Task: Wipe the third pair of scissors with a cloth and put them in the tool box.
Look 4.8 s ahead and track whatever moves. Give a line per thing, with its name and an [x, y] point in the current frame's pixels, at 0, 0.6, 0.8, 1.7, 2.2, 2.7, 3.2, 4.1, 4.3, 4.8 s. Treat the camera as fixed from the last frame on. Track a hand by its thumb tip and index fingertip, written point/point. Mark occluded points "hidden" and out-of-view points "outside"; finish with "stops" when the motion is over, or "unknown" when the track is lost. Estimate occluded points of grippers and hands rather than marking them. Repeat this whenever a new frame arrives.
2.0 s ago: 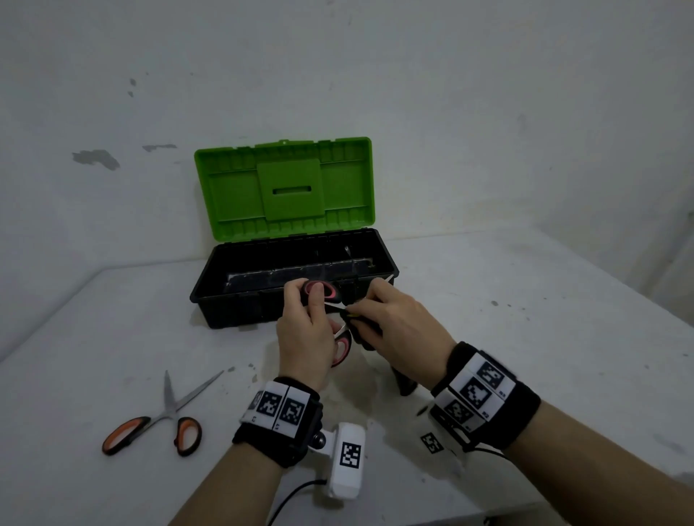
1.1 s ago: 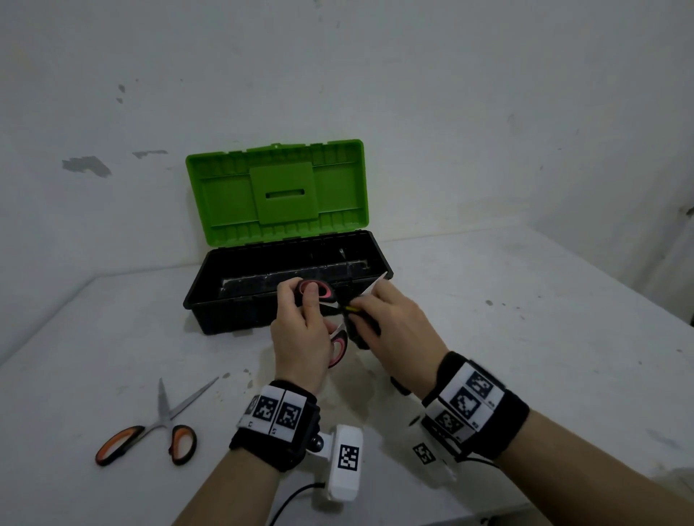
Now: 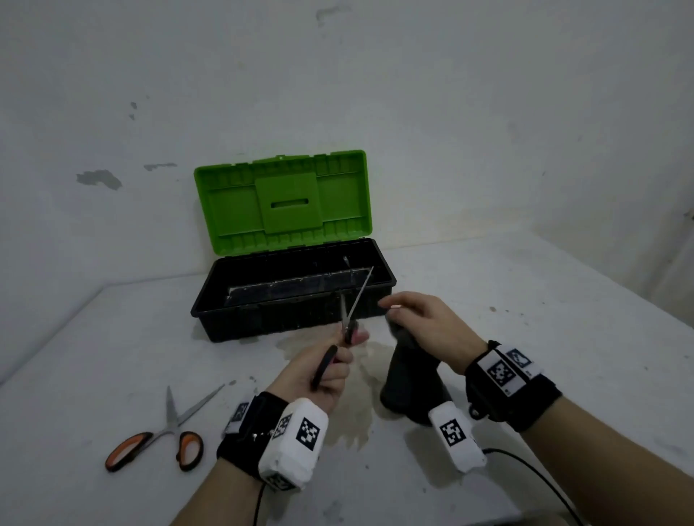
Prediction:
red and black handled scissors: [346, 328] [357, 322] [355, 326] [352, 335] [347, 326] [353, 313] [366, 324] [361, 323] [363, 319] [359, 331]
grey and yellow cloth: [412, 374] [420, 386] [418, 390] [401, 333] [381, 346] [380, 346] [394, 331] [386, 349] [387, 345] [381, 358]
left hand: [347, 331]/[361, 341] [320, 304]/[353, 332] [337, 332]/[353, 343] [332, 334]/[342, 353] [332, 330]/[343, 346] [343, 327]/[356, 344] [347, 324]/[352, 348] [344, 320]/[352, 343] [350, 323]/[353, 342] [366, 356]/[355, 353]
right hand: [392, 311]/[382, 311] [371, 332]/[380, 347] [371, 336]/[381, 353] [389, 286]/[404, 304] [371, 308]/[369, 332] [362, 310]/[362, 329] [393, 285]/[387, 291] [364, 310]/[361, 316] [374, 300]/[370, 305] [359, 323]/[361, 338]

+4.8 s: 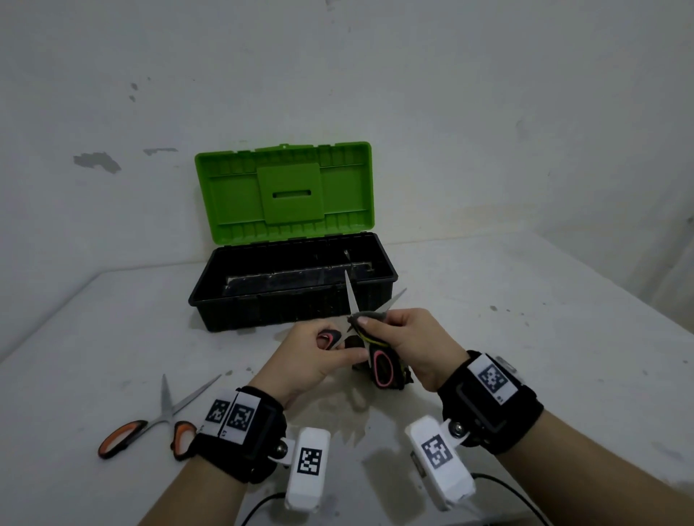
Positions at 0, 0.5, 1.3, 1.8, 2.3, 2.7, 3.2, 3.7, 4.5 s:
red and black handled scissors: [360, 325] [367, 328] [352, 308] [355, 306] [351, 303] [342, 305] [344, 322] [349, 312] [356, 323]
grey and yellow cloth: [382, 354] [393, 338] [367, 348] [369, 345] [365, 347] [378, 341] [393, 327] [378, 344] [384, 348]
left hand: [366, 352]/[355, 348] [367, 336]/[354, 337] [318, 290]/[320, 300] [316, 291]/[322, 298] [311, 288]/[320, 296] [304, 289]/[313, 295] [308, 297]/[319, 306] [316, 291]/[328, 301] [322, 295]/[335, 306]
right hand: [360, 317]/[362, 333] [393, 297]/[385, 307] [364, 310]/[352, 322] [368, 303]/[357, 312] [366, 304]/[354, 306] [397, 292]/[388, 296] [411, 277]/[406, 283] [356, 292]/[370, 304] [371, 306]/[369, 311]

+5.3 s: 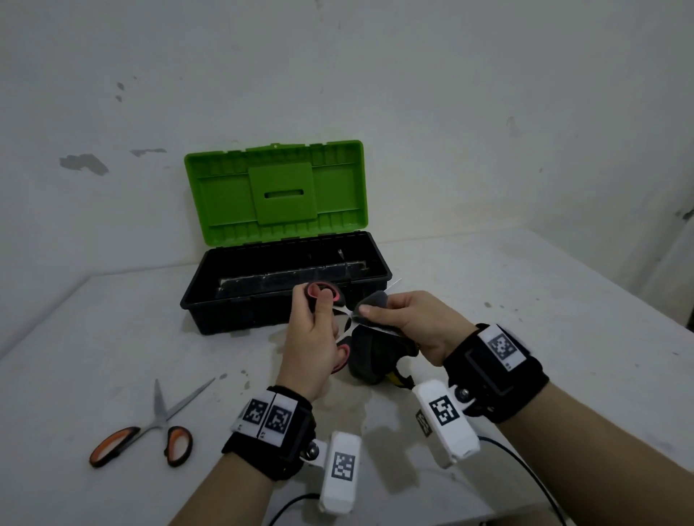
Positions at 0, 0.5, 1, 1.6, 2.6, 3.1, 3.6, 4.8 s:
red and black handled scissors: [349, 318] [337, 317] [350, 316] [334, 322] [319, 306] [343, 308] [369, 298] [344, 275]
grey and yellow cloth: [378, 347] [406, 320] [377, 350] [425, 326] [393, 387] [408, 374] [396, 383] [396, 383]
left hand: [324, 288]/[335, 299] [303, 292]/[315, 303] [325, 285]/[336, 299] [301, 301]/[311, 309] [273, 291]/[293, 296] [300, 293]/[318, 298] [327, 291]/[345, 294] [342, 299]/[340, 304]
right hand: [359, 310]/[360, 317] [407, 273]/[402, 279] [362, 313]/[370, 322] [424, 265]/[405, 272] [386, 338]/[381, 333] [408, 319]/[415, 309] [368, 324]/[367, 336] [343, 296]/[361, 303]

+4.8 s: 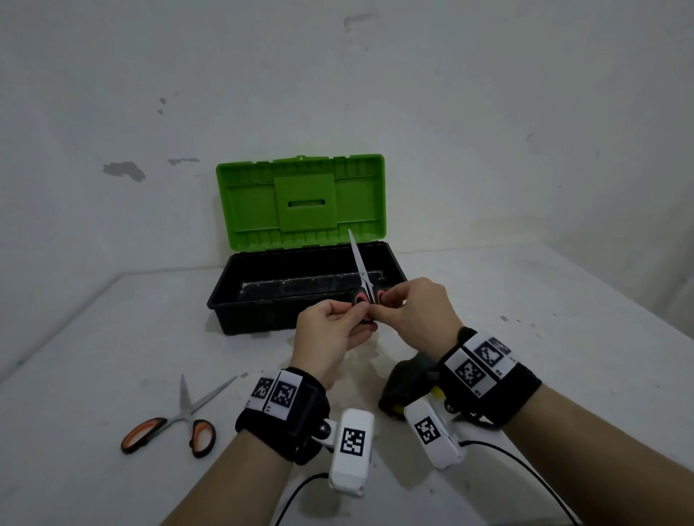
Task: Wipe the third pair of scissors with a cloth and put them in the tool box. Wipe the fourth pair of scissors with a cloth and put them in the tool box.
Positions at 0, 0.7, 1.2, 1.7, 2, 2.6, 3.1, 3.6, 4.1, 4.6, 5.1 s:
red and black handled scissors: [365, 282] [297, 262] hidden hidden hidden hidden hidden hidden hidden hidden hidden
orange and black handled scissors: [184, 415] [184, 415] [184, 415] [184, 415] [184, 415] [184, 415] [184, 415] [195, 416] [249, 351] [369, 311] [393, 308]
grey and yellow cloth: [410, 385] [410, 385] [410, 385] [410, 385] [410, 385] [410, 385] [410, 385] [419, 383] [413, 362] [421, 341] [424, 345]
left hand: [363, 305]/[361, 310] [249, 275]/[243, 265] [254, 306]/[227, 273] [242, 304]/[229, 291] [241, 304]/[229, 292] [224, 335]/[213, 322] [165, 414]/[155, 414] [190, 432]/[171, 440] [239, 355]/[240, 361] [355, 315]/[356, 322] [379, 311]/[381, 316]
right hand: [364, 302]/[381, 310] [294, 270]/[323, 272] [291, 291]/[309, 287] [299, 309]/[306, 297] [296, 301]/[300, 295] [291, 308]/[300, 318] [392, 344]/[392, 329] [437, 348]/[442, 342] [414, 288]/[416, 292] [429, 289]/[419, 299] [431, 306]/[436, 289]

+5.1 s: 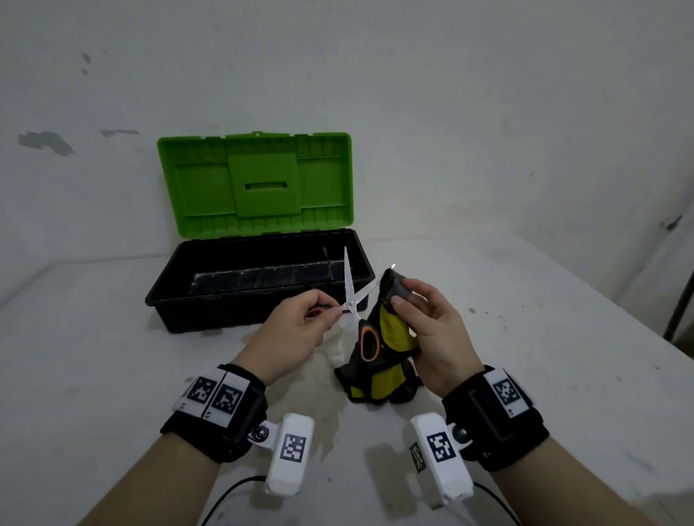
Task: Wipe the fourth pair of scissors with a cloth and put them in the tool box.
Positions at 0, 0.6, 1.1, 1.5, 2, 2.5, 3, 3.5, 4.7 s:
orange and black handled scissors: [350, 306] [355, 310] [360, 317] [350, 314] [355, 317] [353, 307] [346, 305] [345, 304] [337, 299]
grey and yellow cloth: [384, 347] [375, 359] [377, 357] [398, 329] [374, 347] [368, 342] [358, 350] [356, 342] [353, 348]
left hand: [337, 308]/[340, 313] [344, 309]/[347, 316] [351, 314]/[352, 324] [340, 313]/[343, 323] [345, 309]/[349, 318] [335, 289]/[327, 292] [314, 281]/[310, 291] [316, 284]/[301, 286] [307, 278]/[295, 280]
right hand: [394, 302]/[400, 283] [367, 303]/[364, 302] [373, 303]/[366, 307] [425, 270]/[417, 272] [366, 301]/[360, 305] [370, 298]/[362, 298] [355, 309]/[347, 308] [360, 300]/[348, 302] [354, 292]/[341, 296]

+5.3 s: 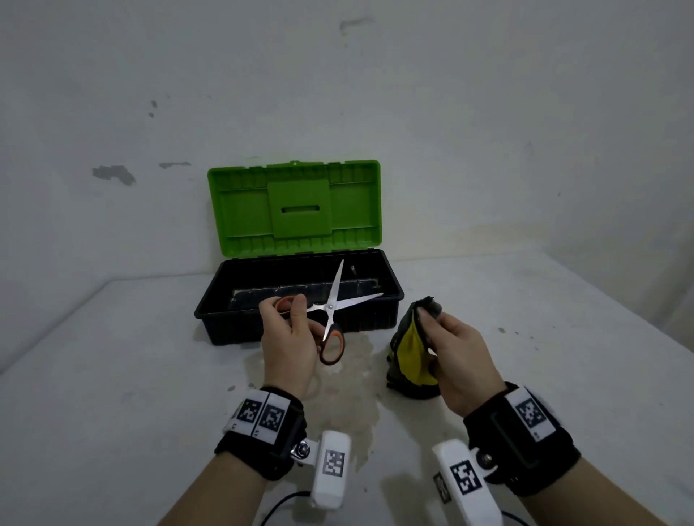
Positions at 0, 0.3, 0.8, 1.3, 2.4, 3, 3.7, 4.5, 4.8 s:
orange and black handled scissors: [330, 307] [335, 321] [351, 326] [353, 324] [365, 323] [372, 322] [368, 319] [342, 330] [343, 333]
grey and yellow cloth: [413, 351] [419, 343] [408, 344] [399, 365] [406, 364] [408, 354] [410, 355] [437, 350] [397, 390]
left hand: [298, 294]/[295, 300] [296, 300]/[304, 301] [311, 303]/[318, 299] [322, 303]/[327, 297] [332, 291]/[336, 293] [342, 287]/[347, 287] [341, 284]/[344, 284] [308, 300]/[312, 301] [324, 300]/[326, 300]
right hand: [420, 312]/[408, 317] [432, 286]/[422, 286] [400, 286]/[404, 284] [357, 314]/[359, 321] [377, 314]/[374, 317] [397, 298]/[393, 299] [378, 318]/[378, 319] [449, 287]/[427, 288] [362, 328]/[357, 317]

